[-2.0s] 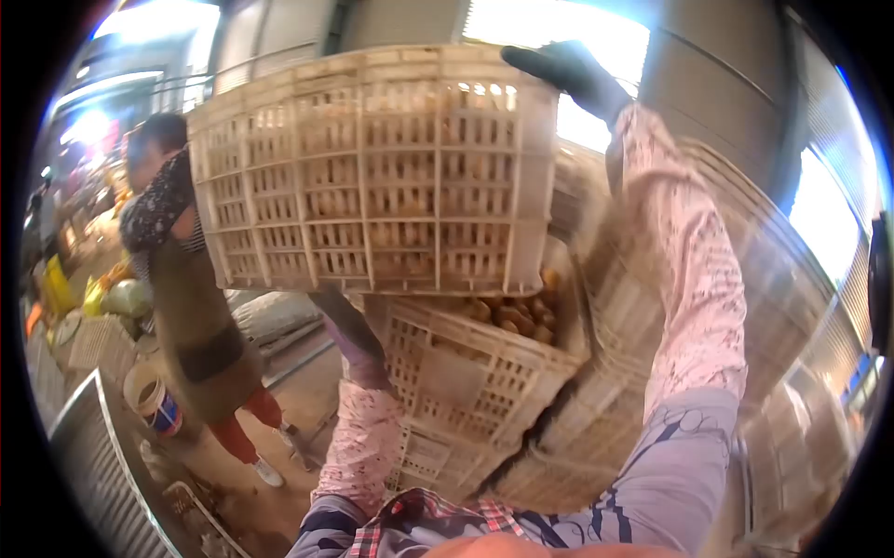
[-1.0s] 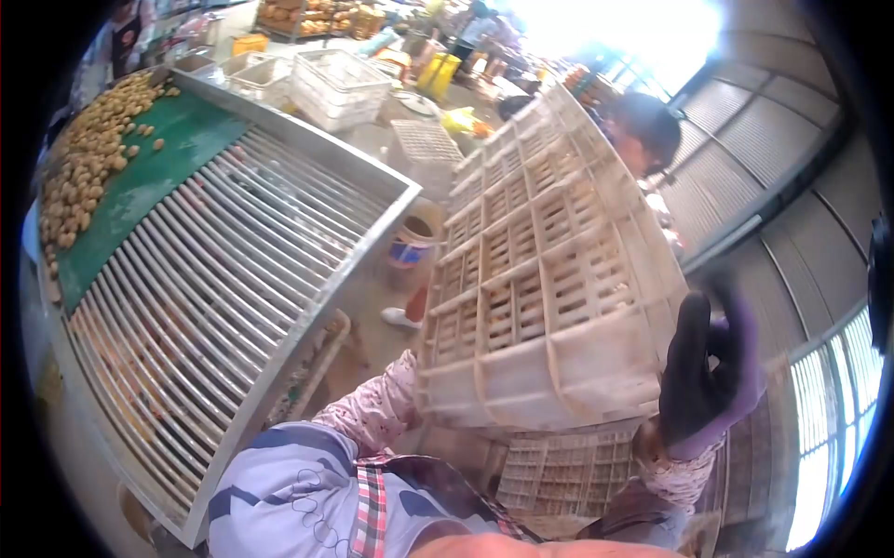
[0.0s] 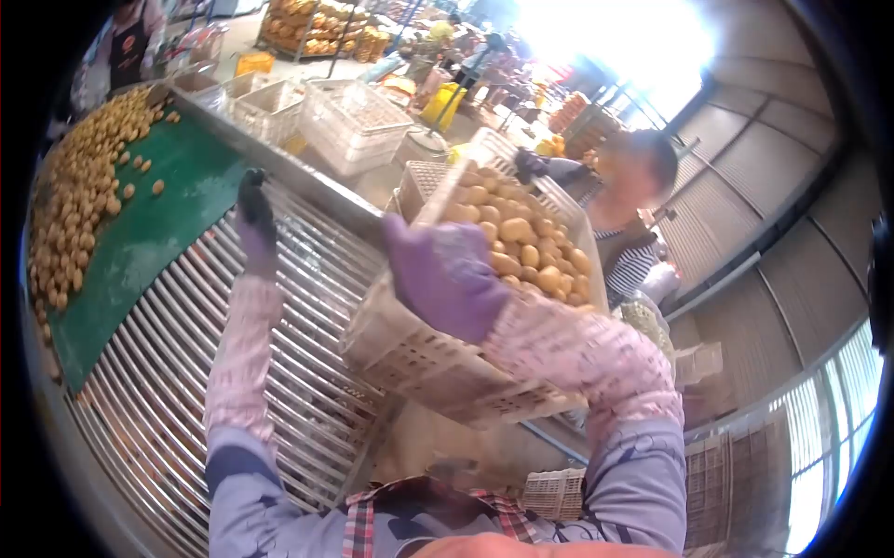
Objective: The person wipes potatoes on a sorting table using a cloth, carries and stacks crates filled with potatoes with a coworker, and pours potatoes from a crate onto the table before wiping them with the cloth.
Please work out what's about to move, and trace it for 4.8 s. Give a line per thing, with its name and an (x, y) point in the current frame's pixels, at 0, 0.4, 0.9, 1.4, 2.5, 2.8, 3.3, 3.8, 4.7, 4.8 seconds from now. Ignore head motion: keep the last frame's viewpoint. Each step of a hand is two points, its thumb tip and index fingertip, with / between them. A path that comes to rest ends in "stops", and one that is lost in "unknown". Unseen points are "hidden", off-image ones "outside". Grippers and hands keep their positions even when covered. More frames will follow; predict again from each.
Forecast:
white plastic crate of potatoes: (482, 286) (461, 231) (356, 188) (282, 173) hidden hidden hidden hidden hidden hidden
left hand: (259, 189)/(256, 173) (494, 380)/(507, 359) (265, 235)/(267, 219) (162, 230)/(178, 219) (627, 508)/(640, 504) outside outside (729, 542)/(736, 539) unknown
right hand: (410, 255)/(400, 241) (302, 216)/(311, 203) (463, 234)/(452, 207) (478, 302)/(475, 279) (650, 507)/(659, 499) unknown

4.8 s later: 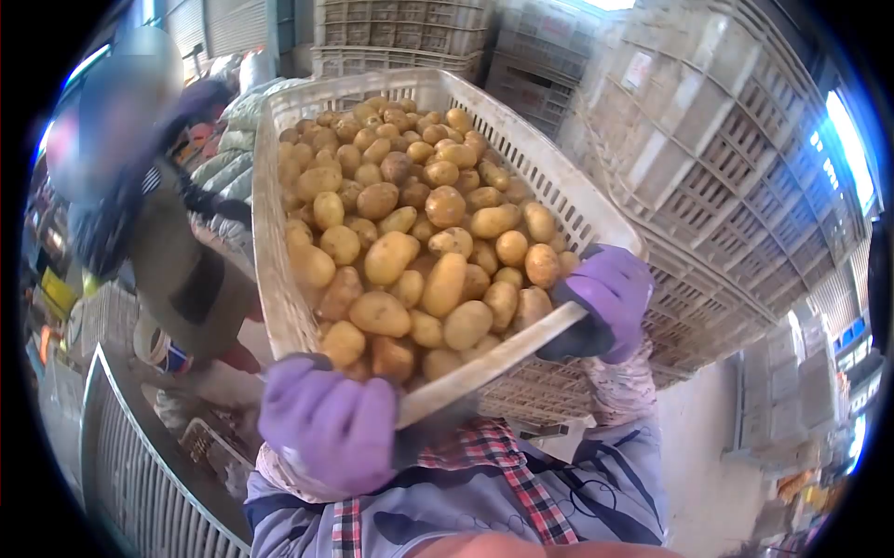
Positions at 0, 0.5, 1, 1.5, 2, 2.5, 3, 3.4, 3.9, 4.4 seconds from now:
white plastic crate of potatoes: (426, 244) (423, 242) (367, 214) (141, 307) (79, 345) (59, 396) hidden hidden hidden hidden
white plastic crate of potatoes: (388, 247) (388, 247) (388, 247) (388, 247) (388, 247) (388, 247) (388, 247) (388, 247) (388, 247) (460, 198)
left hand: (387, 414)/(375, 394) (493, 404)/(466, 390) (535, 278)/(521, 290) (219, 389)/(222, 392) (83, 406)/(82, 408) unknown
right hand: (554, 303)/(563, 283) (543, 319)/(536, 304) (518, 244)/(519, 225) (203, 343)/(191, 347) (76, 385)/(66, 379) unknown

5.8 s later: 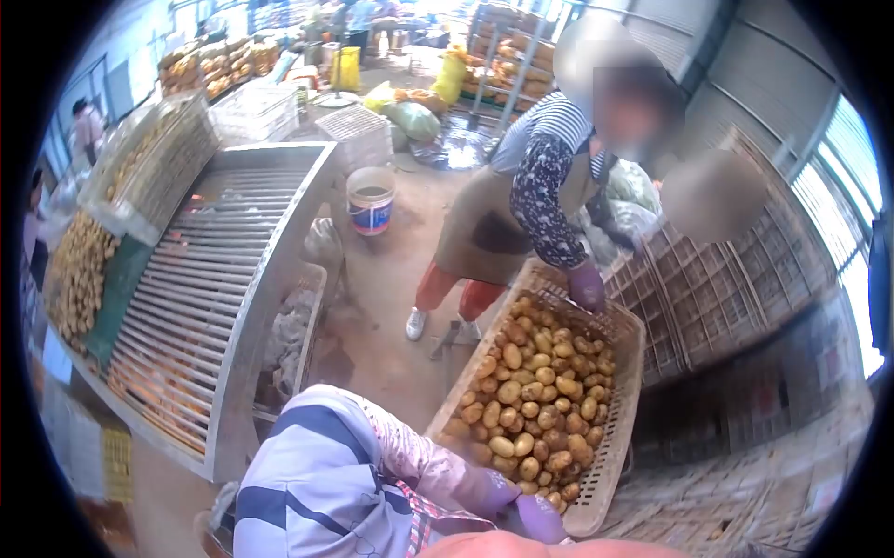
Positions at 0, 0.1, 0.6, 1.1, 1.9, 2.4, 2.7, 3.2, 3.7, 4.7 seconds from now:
white plastic crate of potatoes: (538, 398) (517, 374) (444, 233) (371, 135) (245, 155) (201, 175) (208, 168) (210, 158) stops
beige plastic crate of potatoes: hidden hidden hidden hidden (553, 406) (553, 406) (553, 406) (553, 406) (551, 433) (528, 436)
left hand: (496, 509)/(510, 500) (489, 488)/(502, 479) (387, 323)/(404, 317) (278, 129)/(280, 134) (162, 171)/(167, 161) (269, 263)/(263, 251) (273, 269)/(262, 254) (272, 267)/(265, 252) (274, 266)/(262, 248) (278, 256)/(267, 237)
right hand: (507, 508)/(513, 505) (505, 486)/(510, 484) (400, 333)/(402, 332) (269, 133)/(266, 131) (242, 126)/(247, 127) (184, 178)/(183, 179) (240, 176)/(234, 165) (468, 338)/(473, 341) (477, 457)/(484, 459) (439, 445)/(442, 455)

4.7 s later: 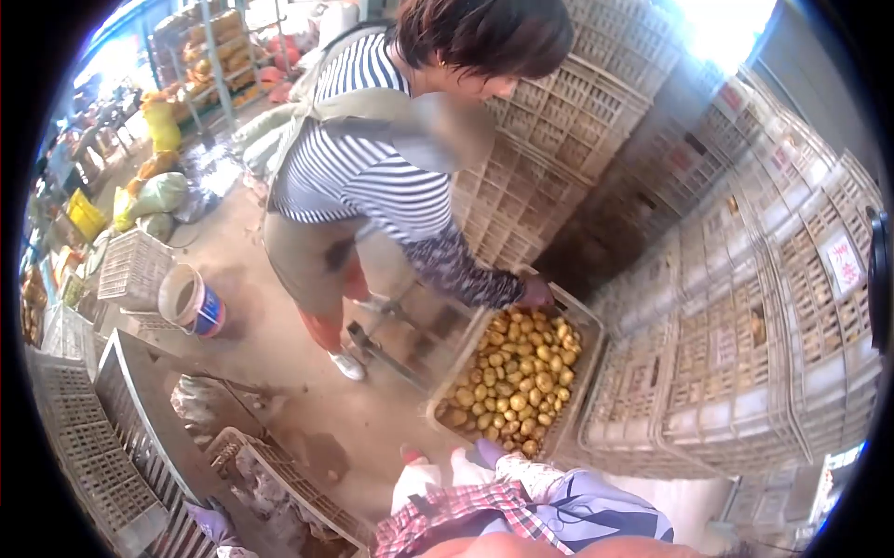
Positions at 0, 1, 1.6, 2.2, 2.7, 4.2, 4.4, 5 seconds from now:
beige plastic crate of potatoes: (517, 377) (495, 377) (330, 345) (222, 293) (82, 379) (93, 404) (97, 394) hidden
left hand: (204, 494)/(181, 490) (489, 477)/(492, 466) (399, 482)/(408, 471) (211, 462)/(220, 441) unknown
right hand: (466, 454)/(475, 453) (478, 455)/(476, 450) (425, 458)/(419, 457) (244, 465)/(253, 450) unknown

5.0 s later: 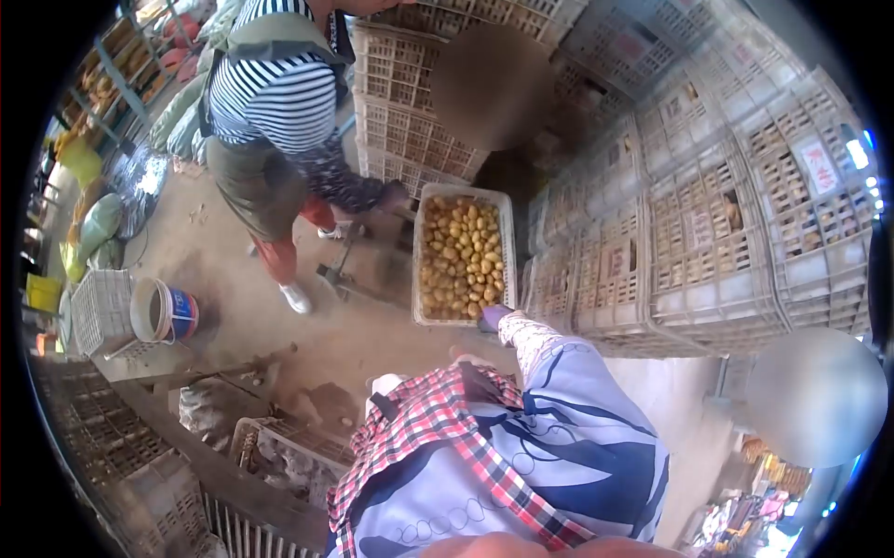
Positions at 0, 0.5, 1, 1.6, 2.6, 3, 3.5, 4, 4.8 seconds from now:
white plastic crate of potatoes: (464, 255) (460, 261) (464, 257) (435, 290) (417, 378) (482, 478) outside outside outside
left hand: (260, 478)/(240, 475) (266, 550)/(243, 552) (262, 518)/(238, 526) (267, 520)/(242, 524) (508, 478)/(504, 476) outside/(565, 555) outside outside outside
right hand: (477, 323)/(480, 320) (475, 331)/(473, 311) (476, 323)/(476, 321) (487, 353)/(484, 346) (559, 467)/(546, 454) (604, 521)/(597, 512) outside outside outside

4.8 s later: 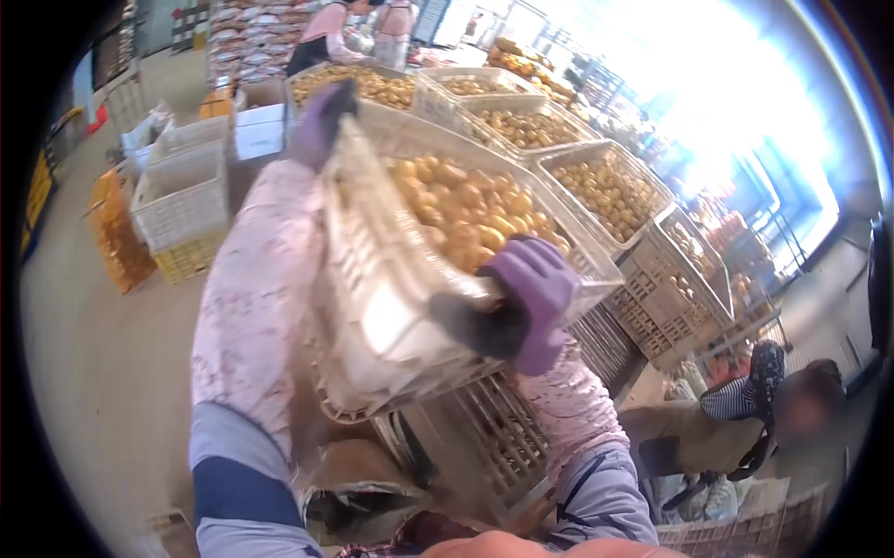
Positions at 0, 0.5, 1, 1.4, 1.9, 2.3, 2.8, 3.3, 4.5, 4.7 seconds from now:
white plastic crate of potatoes: (447, 251) (474, 228) (512, 319) (471, 195) stops
white plastic crate of potatoes: hidden hidden hidden hidden hidden hidden hidden hidden outside (656, 556)
left hand: (340, 102)/(345, 98) (336, 81)/(349, 95) (462, 196)/(474, 183) (453, 325)/(464, 299) (475, 527)/(486, 519) outside unknown
right hand: (441, 290)/(487, 274) (451, 226)/(499, 218) (538, 373)/(563, 337) (499, 482)/(511, 469) outside unknown

